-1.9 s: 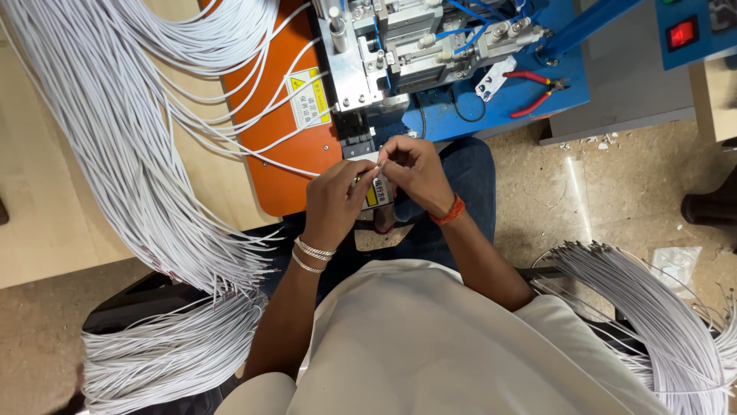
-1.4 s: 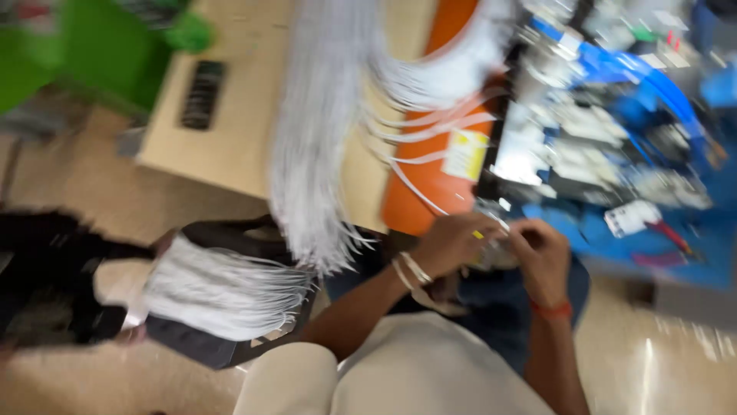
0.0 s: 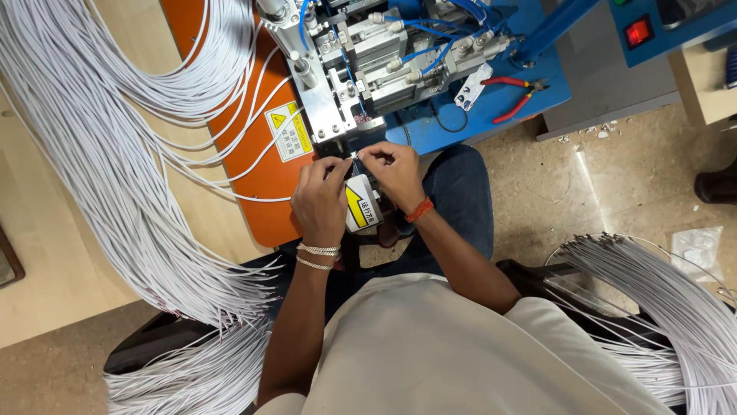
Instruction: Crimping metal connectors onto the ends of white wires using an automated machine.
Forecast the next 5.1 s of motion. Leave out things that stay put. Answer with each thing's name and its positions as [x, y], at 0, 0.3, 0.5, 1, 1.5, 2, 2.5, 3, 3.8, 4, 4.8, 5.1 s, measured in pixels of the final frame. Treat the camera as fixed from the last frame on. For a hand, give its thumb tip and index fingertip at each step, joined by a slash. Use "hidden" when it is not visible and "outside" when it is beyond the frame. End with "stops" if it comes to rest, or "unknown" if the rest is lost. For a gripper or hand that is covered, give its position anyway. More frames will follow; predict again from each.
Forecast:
white wire: [225, 193] [224, 196] [224, 200] [221, 201] [217, 201] [217, 200] [209, 201] [227, 199] stops
white wire: hidden hidden hidden hidden hidden hidden hidden hidden [137, 183] [140, 187] [238, 150] [238, 158]
left hand: [345, 178]/[349, 159] [342, 179]/[347, 160] [338, 179]/[346, 160] [322, 187]/[328, 171] [322, 185]/[326, 171] [320, 184]/[325, 170] [286, 192]/[291, 189] [226, 200]/[213, 191] [170, 205]/[165, 208] [161, 218]/[165, 216] [283, 176]/[293, 172] [282, 183]/[293, 176]
right hand: [363, 154]/[361, 154] [362, 157]/[360, 157] [360, 159]/[360, 161] [365, 160]/[363, 154] [362, 158]/[362, 151] [362, 152]/[363, 151] [394, 142]/[393, 144] [406, 140]/[407, 142] [406, 150]/[406, 152] [405, 153]/[404, 156] [364, 203]/[357, 182] [362, 207]/[351, 194]

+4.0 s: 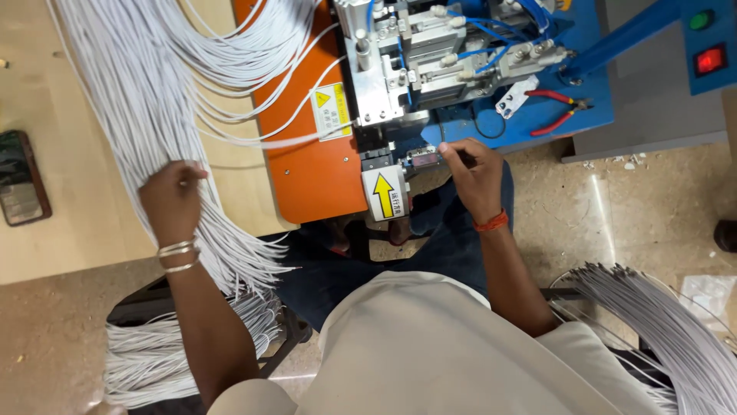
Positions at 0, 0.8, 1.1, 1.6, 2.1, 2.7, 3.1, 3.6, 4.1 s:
white wire: [175, 138] [278, 117] [277, 124] [270, 133] [271, 136] [274, 142] [268, 154] [257, 161] [254, 161]
left hand: [190, 172]/[194, 171] [319, 150]/[328, 148] [316, 156]/[327, 152] [323, 174]/[334, 177] [387, 191]/[378, 174] [391, 187]/[389, 182] [391, 190]/[388, 183] [383, 167]/[390, 150] [374, 168]/[383, 145]
right hand: [444, 146]/[443, 149] [396, 189]/[393, 168] [395, 193]/[386, 178] [403, 186]/[393, 171] [383, 193]/[373, 183] [397, 184]/[393, 178] [396, 181]/[396, 177] [404, 149]/[402, 147] [398, 146]/[397, 149]

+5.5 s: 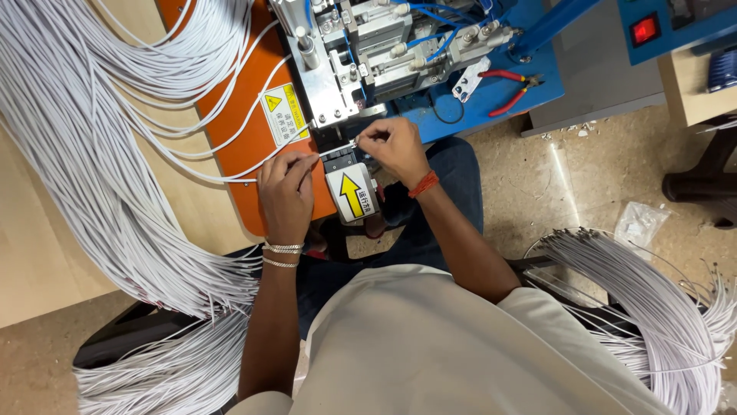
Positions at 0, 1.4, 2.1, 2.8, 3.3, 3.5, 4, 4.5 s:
white wire: [207, 178] [230, 174] stops
white wire: hidden [80, 152] [154, 148] [235, 155] [239, 156] [235, 170] [239, 174] [230, 180]
left hand: [310, 170]/[315, 157] [114, 181]/[111, 183] [178, 156]/[184, 146] [318, 181]/[329, 182] [355, 172]/[351, 164] [349, 170]/[341, 167] [354, 172]/[344, 171] [352, 168]/[344, 164]
right hand: [360, 138]/[361, 138] [401, 132]/[401, 135] [381, 153]/[380, 150] [353, 177]/[347, 170] [357, 176]/[354, 166] [361, 169]/[355, 161] [354, 168]/[353, 162] [361, 158]/[360, 158]

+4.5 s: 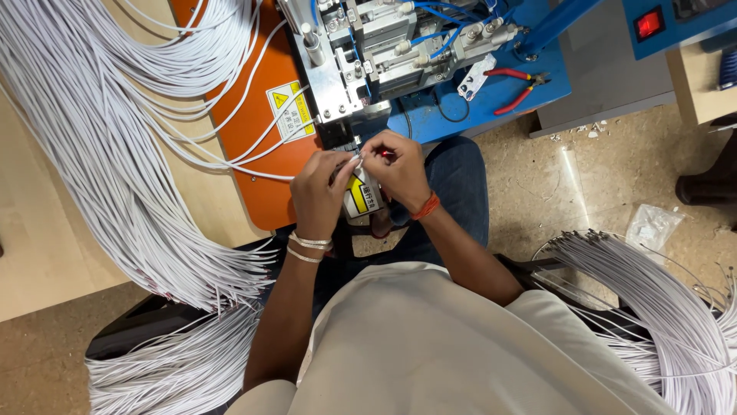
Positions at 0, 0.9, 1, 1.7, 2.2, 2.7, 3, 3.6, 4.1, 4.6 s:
white wire: hidden hidden hidden hidden hidden hidden hidden [134, 141] [103, 148] [83, 170]
left hand: [356, 164]/[348, 160] [340, 160]/[349, 135] [335, 159]/[343, 139] [326, 162]/[333, 145] [325, 160]/[330, 145] [283, 167]/[288, 166] [245, 161]/[245, 160] [175, 169]/[160, 173] [141, 166]/[142, 175] [92, 170]/[113, 168]
right hand: [366, 154]/[365, 154] [365, 137]/[364, 139] [365, 138]/[364, 137] [368, 134]/[365, 127] [363, 132]/[366, 131] [414, 113]/[415, 118] [413, 118]/[415, 122] [411, 121]/[411, 126] [409, 123]/[409, 128] [406, 132]/[405, 136]

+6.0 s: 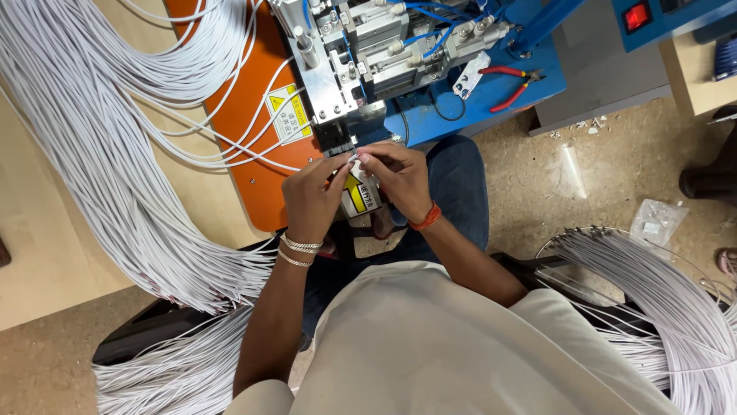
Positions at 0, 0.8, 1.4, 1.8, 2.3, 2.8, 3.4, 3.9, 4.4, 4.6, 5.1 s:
white wire: [230, 143] [227, 145] [219, 159] [221, 162] [219, 159] [211, 165] [210, 168] [211, 164] [225, 163] stops
left hand: [351, 167]/[347, 156] [349, 165]/[340, 164] [347, 163]/[351, 144] [340, 161]/[348, 138] [343, 158]/[350, 136] [324, 167]/[331, 146] [326, 164]/[330, 148] [323, 161]/[325, 148] [276, 165]/[277, 165] [240, 163]/[237, 159] [177, 185]/[164, 193]
right hand: [364, 158]/[359, 151] [357, 151]/[355, 148] [365, 139]/[365, 135] [362, 138]/[361, 138] [362, 135]/[363, 138] [362, 135]/[361, 130] [360, 130]/[361, 128] [361, 130]/[364, 132] [412, 111]/[413, 118] [409, 114]/[410, 120] [402, 118]/[403, 121]

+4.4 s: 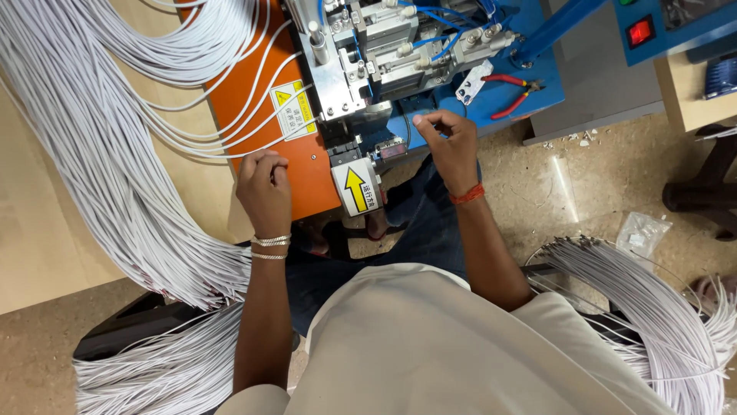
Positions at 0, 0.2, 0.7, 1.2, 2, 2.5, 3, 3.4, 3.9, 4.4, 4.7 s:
white wire: hidden hidden [133, 155] [189, 152] [236, 156] [238, 156] [227, 177] [225, 176] [222, 178] [214, 179] [214, 180]
left hand: [278, 164]/[280, 163] [241, 160]/[238, 156] [172, 179]/[158, 187] [229, 170]/[245, 176] [361, 180]/[353, 173] [363, 181]/[359, 179] [356, 169]/[353, 161] [351, 164]/[357, 144] [345, 164]/[355, 140] [317, 169]/[324, 154] [318, 168]/[324, 154]
right hand: [417, 118]/[417, 124] [413, 120]/[413, 126] [407, 124]/[407, 127] [396, 144]/[395, 146] [352, 189]/[348, 189] [372, 169]/[366, 165] [370, 155]/[369, 154] [368, 144]/[365, 141] [365, 140]/[364, 144] [364, 140]/[363, 134] [365, 140]/[365, 133]

